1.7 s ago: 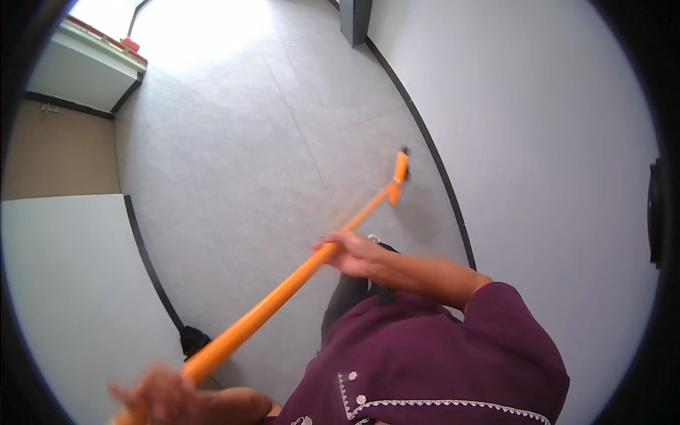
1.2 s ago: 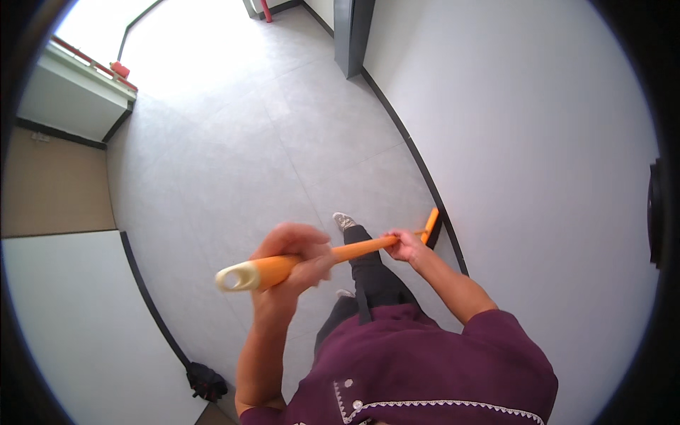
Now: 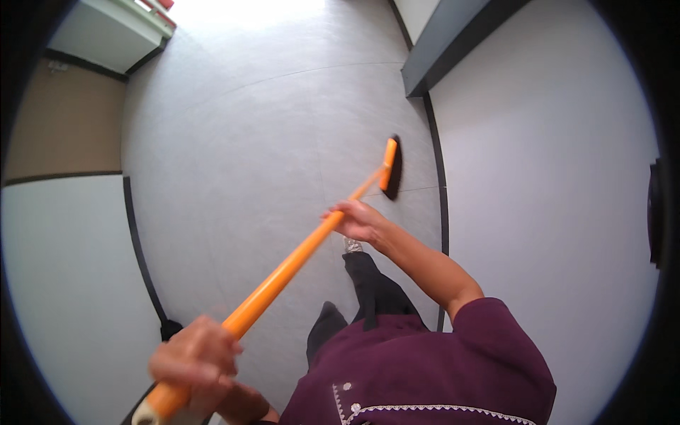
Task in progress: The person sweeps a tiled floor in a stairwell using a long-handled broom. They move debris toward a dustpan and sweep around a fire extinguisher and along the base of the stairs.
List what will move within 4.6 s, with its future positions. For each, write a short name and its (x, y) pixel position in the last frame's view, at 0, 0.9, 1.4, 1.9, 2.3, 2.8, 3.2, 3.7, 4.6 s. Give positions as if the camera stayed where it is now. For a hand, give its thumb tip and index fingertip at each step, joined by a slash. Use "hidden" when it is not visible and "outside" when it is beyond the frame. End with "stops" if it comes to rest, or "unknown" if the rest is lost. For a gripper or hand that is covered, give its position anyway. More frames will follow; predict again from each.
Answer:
orange long-handled broom: (331, 222) outside outside (338, 401) (264, 365) (281, 389) (255, 381) (217, 369) (163, 326)
left hand: (226, 384)/(211, 374) outside (324, 403)/(316, 403) (344, 369)/(336, 368) (272, 309)/(264, 308) (293, 361)/(288, 364) (274, 348)/(270, 352) (226, 354)/(220, 352) (192, 285)/(189, 286)
right hand: (334, 206)/(336, 208) (272, 388)/(271, 391) outside outside outside (259, 399)/(259, 396) (232, 414)/(234, 411) outside (143, 418)/(139, 414)

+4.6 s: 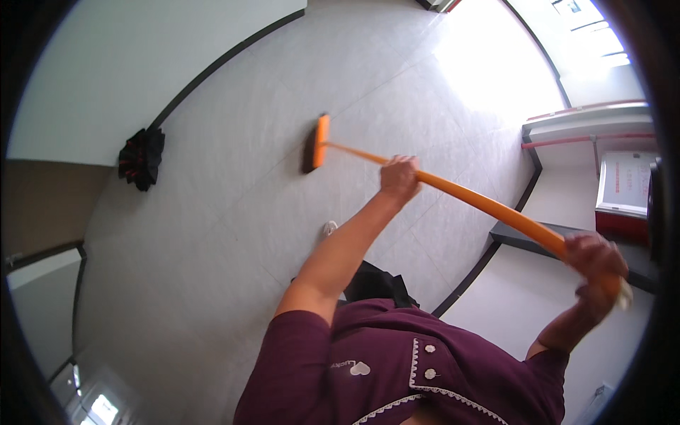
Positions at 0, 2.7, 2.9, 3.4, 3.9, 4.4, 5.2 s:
orange long-handled broom: (421, 176) (422, 40) (328, 23) (262, 0) outside outside outside
left hand: (408, 176)/(408, 173) (410, 43)/(410, 41) (329, 45)/(330, 40) (270, 39)/(272, 35) outside (312, 39)/(317, 38) (362, 6)/(363, 5)

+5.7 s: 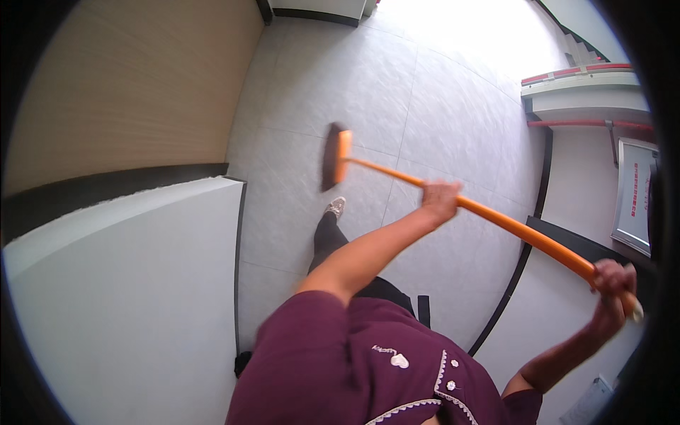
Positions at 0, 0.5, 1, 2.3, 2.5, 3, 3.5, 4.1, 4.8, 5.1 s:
orange long-handled broom: (460, 201) (463, 213) (363, 130) (436, 11) (432, 16) (476, 40) (402, 73) (486, 161) (449, 98) (526, 125)
left hand: (447, 199)/(450, 198) (450, 212)/(453, 205) (348, 142)/(350, 139) (424, 31)/(428, 30) (421, 38)/(426, 36) (469, 67)/(472, 66) (371, 104)/(376, 102) (475, 148)/(480, 146) (413, 107)/(415, 106) (498, 128)/(501, 125)
right hand: (604, 283)/(606, 286) (630, 258)/(627, 259) (513, 66)/(516, 61) (597, 43)/(599, 48) (607, 54)/(611, 63) (612, 84)/(609, 83) (546, 131)/(548, 129) unknown

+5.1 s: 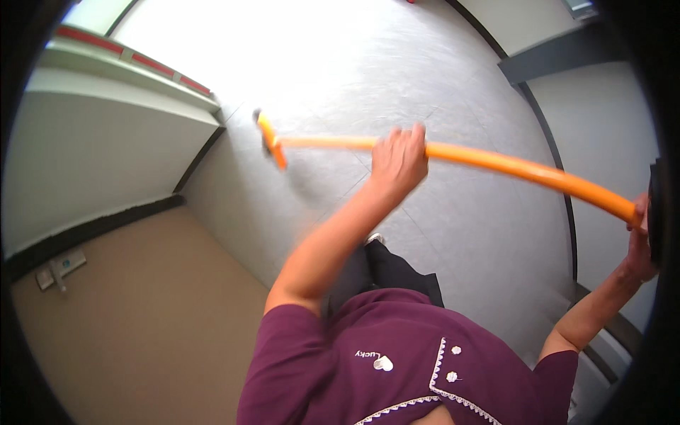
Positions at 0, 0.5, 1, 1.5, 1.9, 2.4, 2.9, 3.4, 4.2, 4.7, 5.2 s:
orange long-handled broom: (429, 150) (442, 167) (526, 169) (532, 233) (483, 307) (477, 277) (470, 131) (458, 251) (418, 116) (509, 248) (531, 199)
left hand: (408, 147)/(407, 142) (422, 180)/(427, 176) (530, 163)/(535, 156) (555, 205)/(548, 197) (516, 282)/(518, 266) (501, 289)/(500, 289) (605, 226)/(573, 217) (432, 230)/(415, 234) (545, 419)/(493, 410) (519, 223)/(513, 222) (571, 181)/(569, 173)
right hand: (648, 231)/(645, 219) (608, 227)/(607, 199) (630, 314)/(639, 283) (482, 264)/(461, 258) (457, 292)/(456, 290) (455, 260)/(455, 261) (417, 98)/(412, 96) (435, 245)/(435, 246) (351, 99)/(352, 102) (487, 245)/(485, 245) (496, 191)/(496, 193)

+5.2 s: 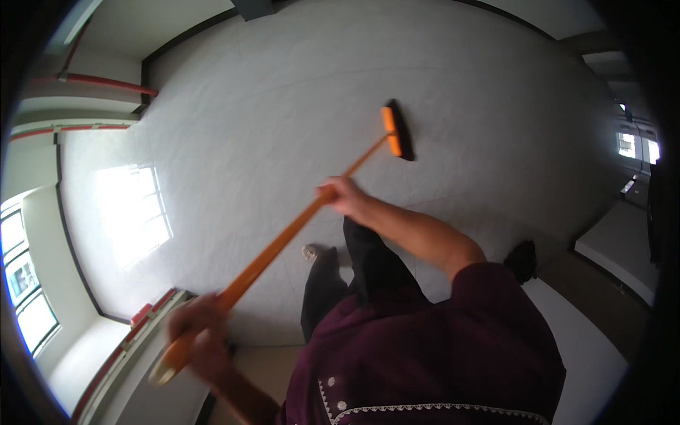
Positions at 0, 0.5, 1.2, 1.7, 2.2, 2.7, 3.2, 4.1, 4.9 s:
orange long-handled broom: (323, 199) (184, 275) (354, 91) (166, 83) (376, 42) (136, 124) (120, 103) (200, 0) (120, 42)
left hand: (207, 321)/(199, 311) outside (261, 124)/(255, 110) unknown
right hand: (324, 185)/(327, 185) (191, 256)/(192, 258) (364, 103)/(370, 104) (169, 134)/(169, 139) (388, 60)/(390, 60) (179, 154)/(180, 155) (173, 103)/(174, 108) (233, 21)/(234, 22) (146, 56)/(144, 58)

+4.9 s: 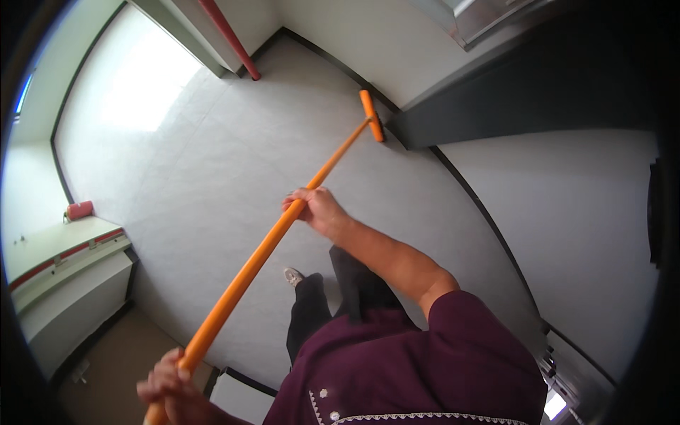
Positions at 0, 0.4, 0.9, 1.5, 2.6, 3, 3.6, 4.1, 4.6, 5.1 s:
orange long-handled broom: (295, 208) (262, 197) (223, 137) (177, 169) (148, 266) (134, 258) (83, 170) (97, 132) (96, 129) (86, 152)
left hand: (174, 400)/(168, 389) (189, 383)/(184, 373) (196, 296)/(177, 274) (122, 299)/(113, 277) (82, 391)/(77, 378) unknown
right hand: (296, 192)/(292, 197) (267, 185)/(265, 190) (247, 126)/(247, 129) (204, 170)/(205, 173) (187, 244)/(188, 245) (131, 245)/(131, 248) (129, 175)/(130, 177) (132, 148)/(134, 150) (129, 144)/(132, 146) (119, 162)/(121, 165)

